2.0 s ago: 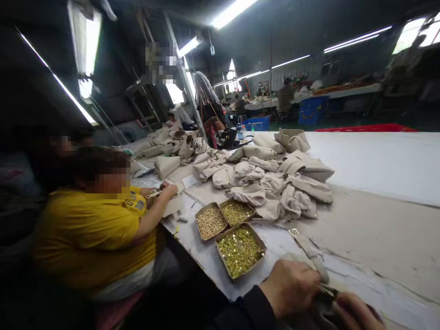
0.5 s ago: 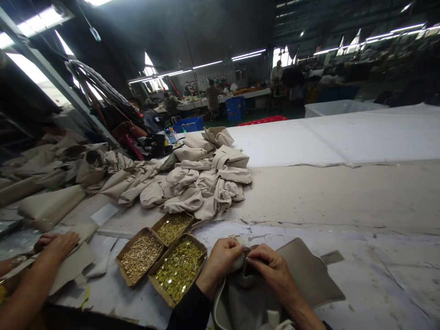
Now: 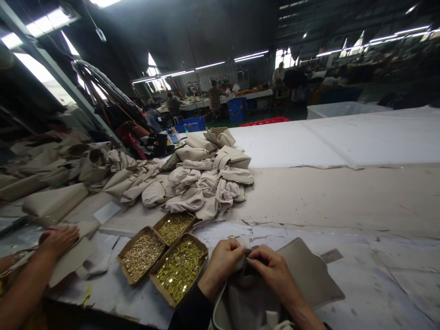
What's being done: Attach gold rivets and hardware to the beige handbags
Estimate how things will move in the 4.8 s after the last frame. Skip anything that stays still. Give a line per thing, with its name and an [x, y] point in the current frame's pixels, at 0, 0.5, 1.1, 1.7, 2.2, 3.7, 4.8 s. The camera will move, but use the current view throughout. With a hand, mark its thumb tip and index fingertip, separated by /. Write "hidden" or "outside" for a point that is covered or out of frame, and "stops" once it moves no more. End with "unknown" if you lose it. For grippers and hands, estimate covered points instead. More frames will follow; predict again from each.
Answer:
beige handbag with flap: [268, 291] [267, 292] [266, 293] [266, 298] [268, 298] [260, 298] [258, 307]
left hand: [244, 250]/[240, 256] [247, 247]/[241, 256] [244, 243]/[239, 251] [247, 249]/[242, 257] [247, 250]/[243, 259] [245, 251]/[238, 259] [248, 258]/[240, 258]
right hand: [249, 259]/[250, 264] [249, 257]/[249, 259] [248, 260]/[250, 264] [251, 259]/[250, 264] [252, 260]/[252, 265] [248, 260]/[249, 258] [250, 259]/[248, 254]

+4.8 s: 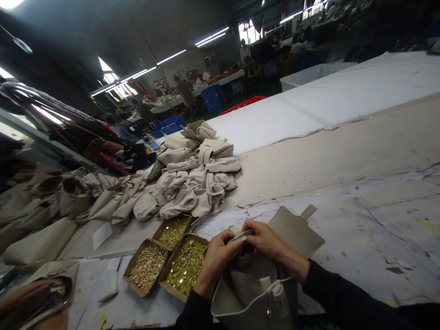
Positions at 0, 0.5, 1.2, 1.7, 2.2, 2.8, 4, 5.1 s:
beige handbag with flap: [260, 280] [260, 277] [260, 275] [261, 280] [262, 279] [262, 265] [267, 272] [265, 281]
left hand: [243, 241]/[237, 243] [241, 237]/[236, 241] [239, 238]/[234, 240] [244, 245]/[240, 242] [249, 244]/[244, 242] [242, 235]/[243, 229] [241, 237]/[239, 232] [238, 241]/[235, 238]
right hand: [247, 241]/[244, 237] [244, 242]/[243, 239] [244, 243]/[247, 238] [246, 241]/[245, 239] [251, 241]/[248, 238] [244, 231]/[246, 228] [249, 249]/[247, 243] [242, 241]/[241, 245]

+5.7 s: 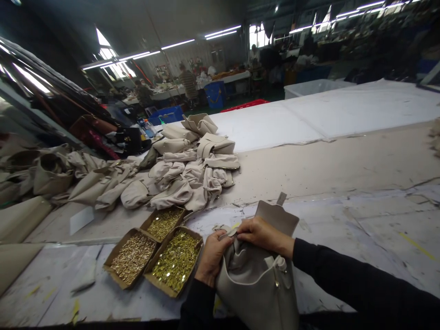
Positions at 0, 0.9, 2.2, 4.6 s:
beige handbag with flap: [258, 277] [260, 277] [260, 261] [228, 249]
left hand: [236, 239]/[231, 239] [230, 234]/[233, 233] [231, 244]/[235, 239] [235, 245]/[238, 245]
right hand: [240, 237]/[238, 240] [239, 230]/[238, 232] [244, 243]/[240, 247] [175, 235]/[184, 231]

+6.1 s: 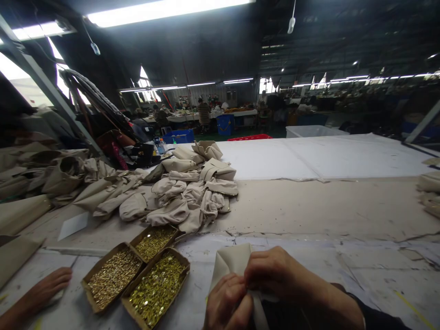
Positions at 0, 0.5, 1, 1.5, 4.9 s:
beige handbag with flap: [247, 291] [247, 297] [248, 299] [248, 300] hidden
left hand: [246, 310]/[250, 304] [246, 308]/[255, 309] [247, 313]/[253, 308] [254, 315]/[253, 304] [193, 196]/[191, 199]
right hand: [248, 287]/[246, 291] [245, 294]/[258, 295] [252, 294]/[257, 297] [250, 294]/[252, 292] unknown

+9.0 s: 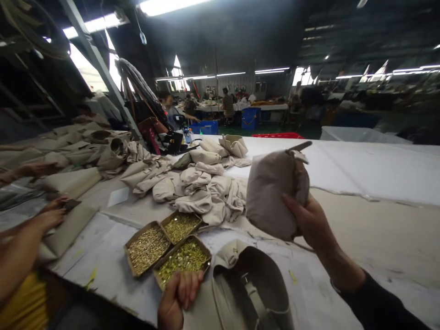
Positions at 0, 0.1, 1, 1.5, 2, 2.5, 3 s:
beige handbag with strap: [241, 293] [239, 302] [246, 304] [237, 296] [239, 294] [247, 296] [241, 294]
beige fabric inner pouch: [276, 194] [276, 223] [256, 300] [244, 287] [237, 300] [252, 303] [247, 298]
left hand: [179, 267]/[178, 305] [182, 265]/[181, 302] [220, 297]/[227, 272] [237, 258]/[237, 253] [218, 268]/[224, 238] [243, 281]/[245, 283] [230, 266]/[235, 265]
right hand: [284, 194]/[282, 191] [284, 227]/[286, 217] [279, 315]/[270, 308] [275, 327]/[260, 287] [271, 312]/[259, 302] [275, 306]/[264, 298] [274, 305]/[261, 291]

